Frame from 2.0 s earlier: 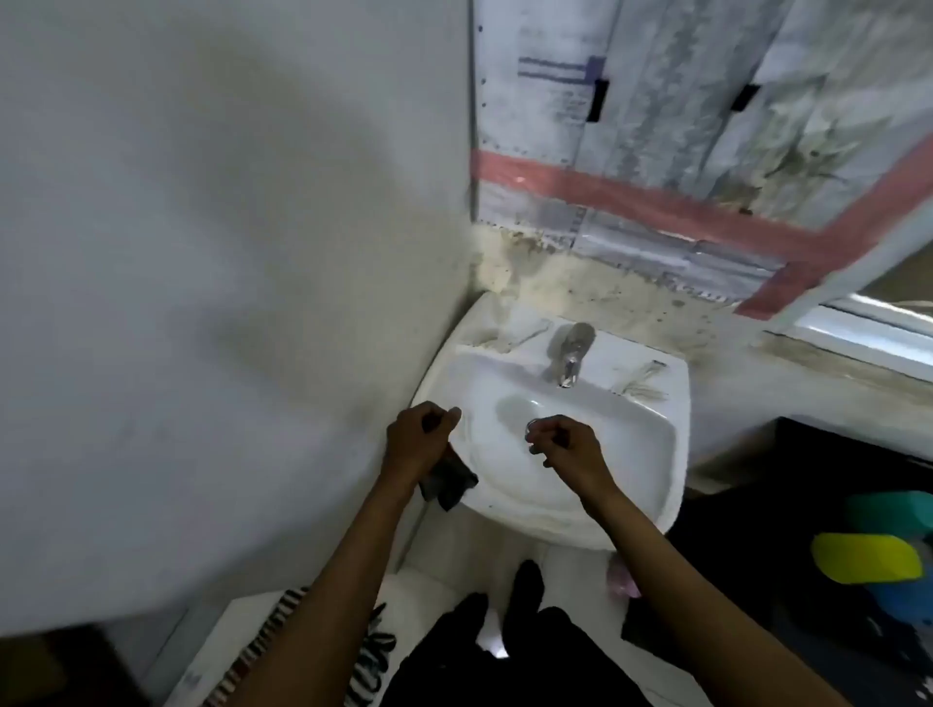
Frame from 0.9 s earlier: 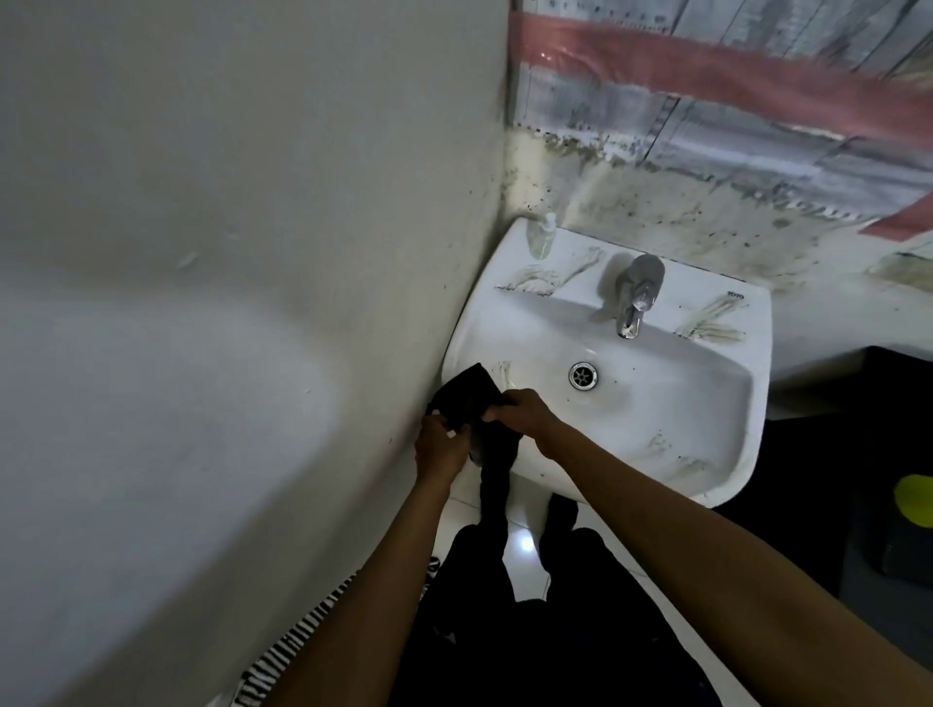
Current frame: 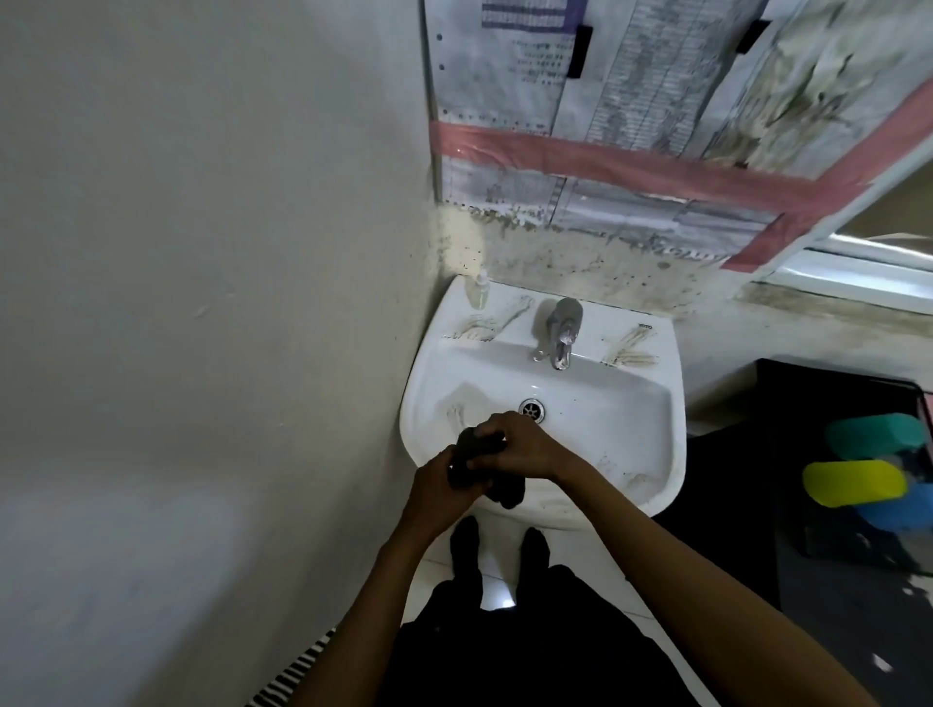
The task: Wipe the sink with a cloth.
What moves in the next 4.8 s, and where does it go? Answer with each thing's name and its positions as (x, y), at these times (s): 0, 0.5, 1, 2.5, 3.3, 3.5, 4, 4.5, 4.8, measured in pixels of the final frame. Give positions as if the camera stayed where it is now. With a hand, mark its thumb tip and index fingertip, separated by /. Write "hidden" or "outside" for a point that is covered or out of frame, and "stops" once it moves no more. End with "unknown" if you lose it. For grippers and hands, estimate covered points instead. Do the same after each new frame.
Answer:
black cloth: (485, 464) (505, 425) (636, 390) (693, 348) (586, 347) (567, 372) (654, 372) (577, 358) (600, 406)
left hand: (490, 479)/(477, 454) (494, 400)/(492, 405) (567, 392)/(568, 389) (594, 396)/(589, 380) (565, 405)/(558, 392) (564, 409)/(560, 400) (548, 411)/(544, 400) (544, 409)/(542, 400) (549, 415)/(548, 407)
right hand: (468, 466)/(471, 459) (503, 431)/(498, 421) (629, 388)/(630, 390) (678, 373)/(700, 354) (569, 366)/(580, 351) (549, 381)/(560, 367) (635, 379)/(658, 390) (558, 369)/(568, 368) (594, 413)/(600, 420)

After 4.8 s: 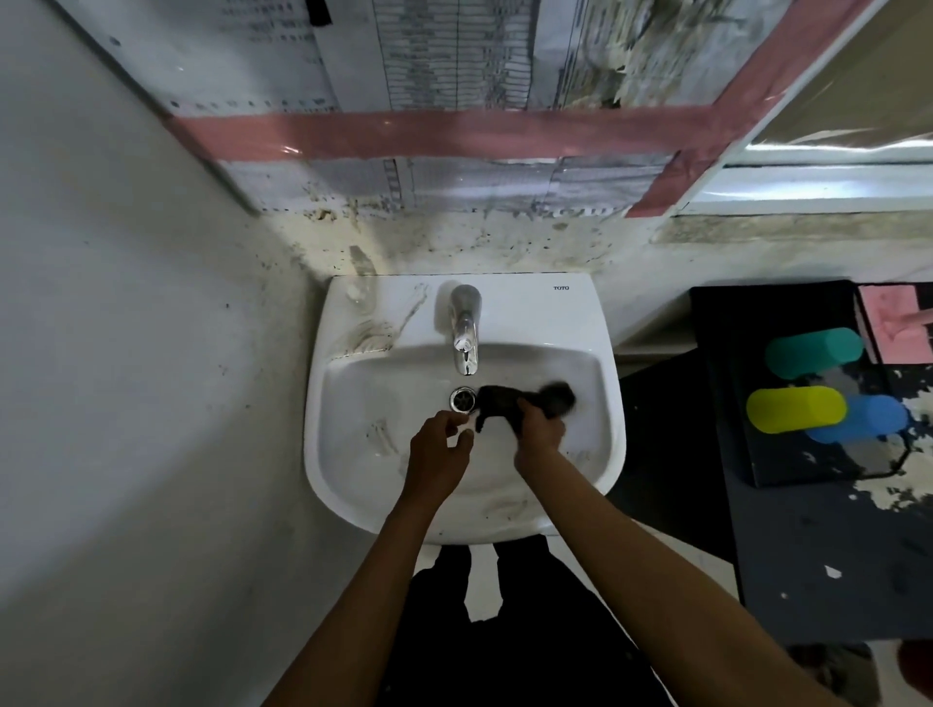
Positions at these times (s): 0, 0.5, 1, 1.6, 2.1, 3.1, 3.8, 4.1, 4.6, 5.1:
black cloth: (522, 402) (544, 367) (588, 362) (569, 391) (491, 418) (443, 423) (338, 420) (321, 388) (329, 352) (384, 331)
small clear spray bottle: (360, 290) (360, 290) (360, 290) (360, 290) (360, 290) (360, 290) (360, 290) (364, 293) (423, 292) (448, 292)
left hand: (466, 430)/(465, 419) (459, 429)/(457, 418) (457, 445)/(456, 434) (478, 444)/(480, 436) (424, 489)/(426, 481) (448, 425)/(412, 418) (352, 411)/(330, 406) (331, 379)/(304, 379) (338, 359)/(327, 348) (391, 333)/(380, 322)
right hand: (518, 408)/(530, 408) (552, 383)/(552, 379) (582, 385)/(599, 357) (577, 398)/(582, 391) (487, 412)/(499, 407) (445, 424)/(452, 424) (358, 320)/(374, 270) (346, 308)/(353, 283) (402, 298)/(409, 283) (426, 295)/(434, 283)

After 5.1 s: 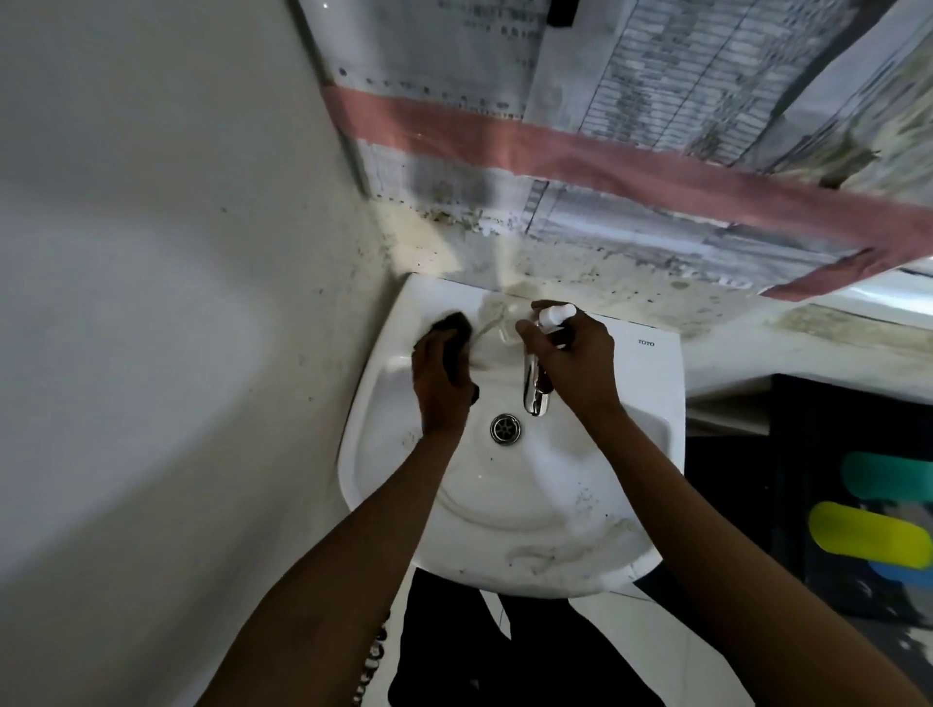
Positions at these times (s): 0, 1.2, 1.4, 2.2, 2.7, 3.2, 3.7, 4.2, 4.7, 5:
black cloth: (456, 344) (511, 354) (511, 387) (542, 400) (622, 402) (534, 443) (519, 400) (470, 379) (416, 406) (395, 415)
small clear spray bottle: (536, 322) (547, 313) (563, 315) (600, 332) (636, 333) (613, 329) (564, 322) (506, 308) (467, 304) (459, 303)
left hand: (463, 348)/(454, 333) (518, 356)/(518, 350) (509, 390)/(517, 389) (529, 395)/(516, 385) (607, 374)/(611, 381) (512, 435)/(508, 429) (507, 383)/(497, 384) (451, 368)/(447, 365) (392, 388)/(383, 375) (395, 409)/(387, 390)
right hand: (523, 324)/(532, 313) (537, 306)/(545, 302) (547, 310)/(554, 305) (589, 327)/(594, 319) (625, 329)/(631, 319) (598, 325)/(602, 319) (550, 321)/(555, 312) (491, 312)/(499, 302) (462, 313)/(472, 299) (456, 317)/(469, 291)

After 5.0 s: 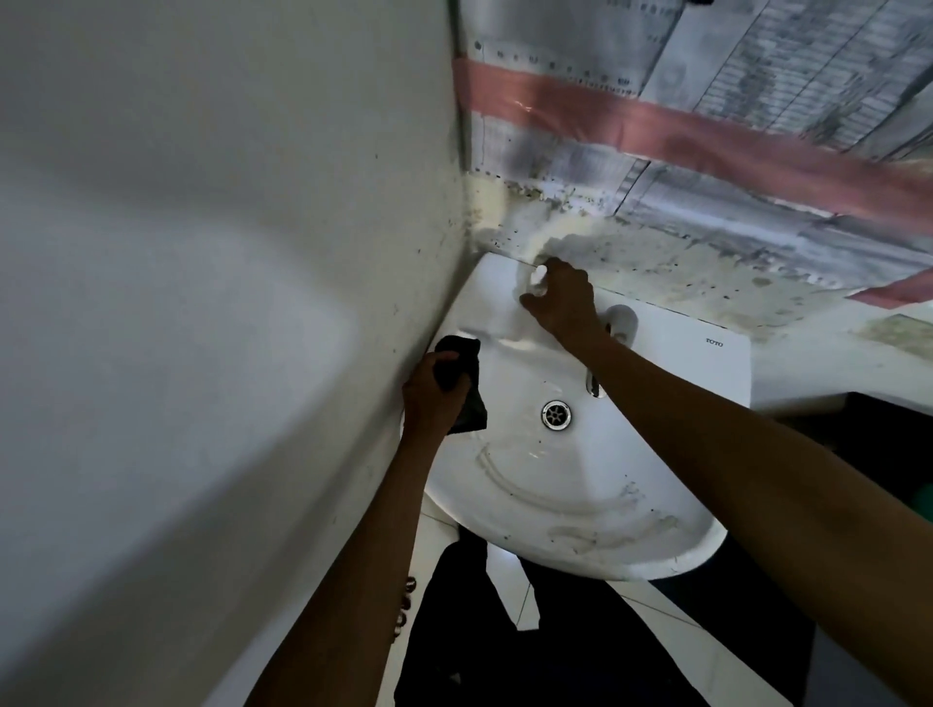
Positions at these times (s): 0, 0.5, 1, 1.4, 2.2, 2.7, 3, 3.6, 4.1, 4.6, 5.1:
black cloth: (461, 382) (476, 343) (458, 425) (489, 490) (494, 430) (505, 483) (512, 472) (531, 540) (572, 562) (501, 529) (513, 482)
left hand: (461, 376)/(455, 358) (453, 375)/(482, 349) (457, 436)/(462, 408) (491, 503)/(478, 491) (500, 447)/(505, 429) (490, 471)/(510, 475) (502, 478)/(512, 468) (519, 547)/(522, 536) (563, 583)/(559, 554) (494, 537)/(495, 517) (504, 493)/(505, 477)
right hand: (528, 296)/(542, 273) (561, 320)/(590, 297) (496, 413)/(491, 404) (526, 426)/(521, 419) (553, 454)/(549, 451) (580, 456)/(573, 449) (582, 459)/(572, 451) (581, 462)/(572, 458) (612, 473)/(602, 468) (610, 472)/(600, 471) (625, 462)/(615, 458)

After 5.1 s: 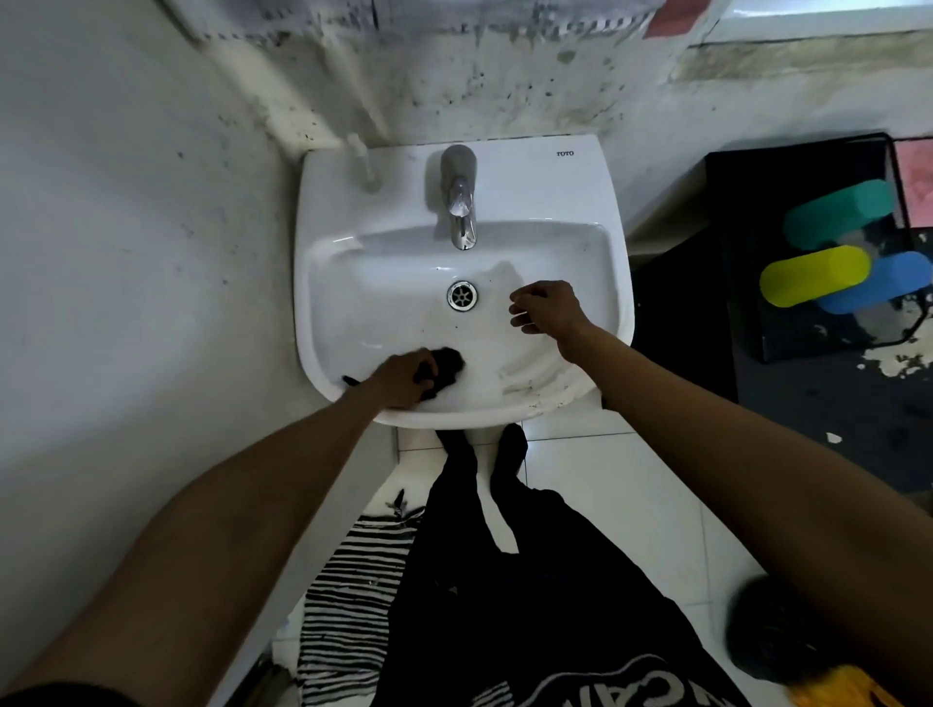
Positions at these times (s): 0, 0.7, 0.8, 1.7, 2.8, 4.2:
black cloth: (436, 370) (481, 349) (489, 338) (575, 312) (599, 325) (400, 436)
left hand: (431, 382)/(428, 370) (479, 324)/(479, 328) (480, 317)/(491, 319) (463, 360)/(466, 358) (434, 371)/(442, 371) (341, 387)/(341, 401)
right hand: (521, 302)/(514, 304) (486, 291)/(493, 321) (475, 305)/(475, 329) (590, 305)/(590, 290) (610, 345)/(622, 321) (429, 424)/(396, 424)

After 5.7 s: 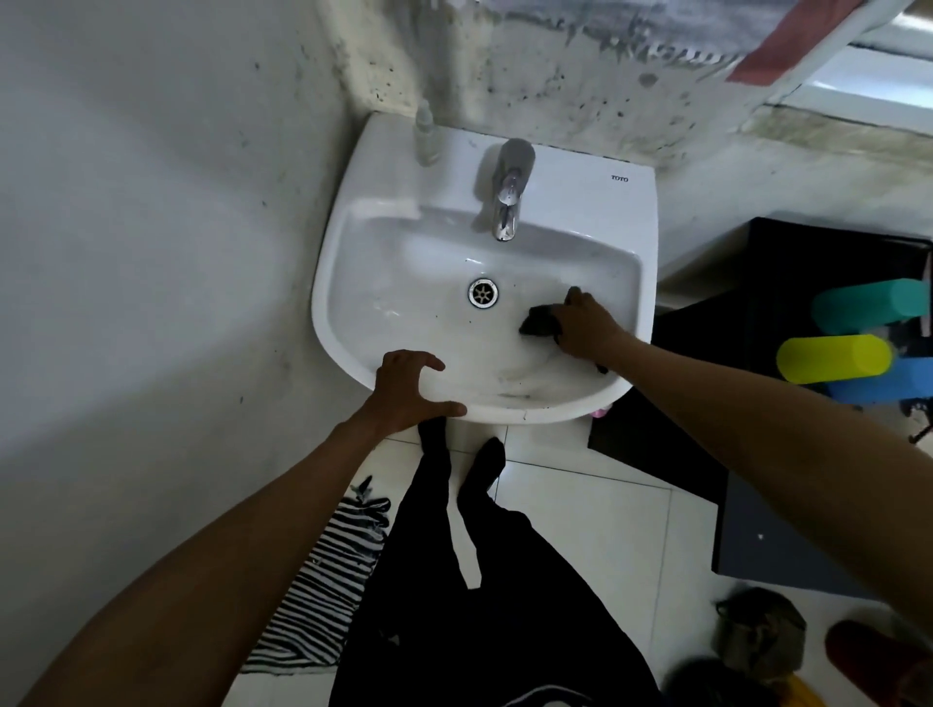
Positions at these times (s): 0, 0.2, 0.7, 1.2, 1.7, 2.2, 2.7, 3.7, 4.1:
black cloth: (547, 321) (518, 340) (549, 353) (504, 312) (528, 383) (495, 385) (465, 307) (473, 391) (497, 340)
left hand: (462, 411)/(441, 370) (457, 409)/(439, 365) (459, 408)/(428, 345) (458, 406)/(427, 343) (459, 409)/(432, 356) (459, 409)/(423, 350) (439, 393)/(397, 316) (378, 323)/(397, 347) (446, 307)/(457, 324)
right hand: (565, 332)/(553, 309) (533, 358)/(527, 329) (550, 342)/(542, 339) (514, 327)/(515, 308) (533, 375)/(527, 376) (479, 382)/(492, 365) (469, 306)/(470, 297) (492, 377)/(472, 395) (507, 337)/(501, 338)

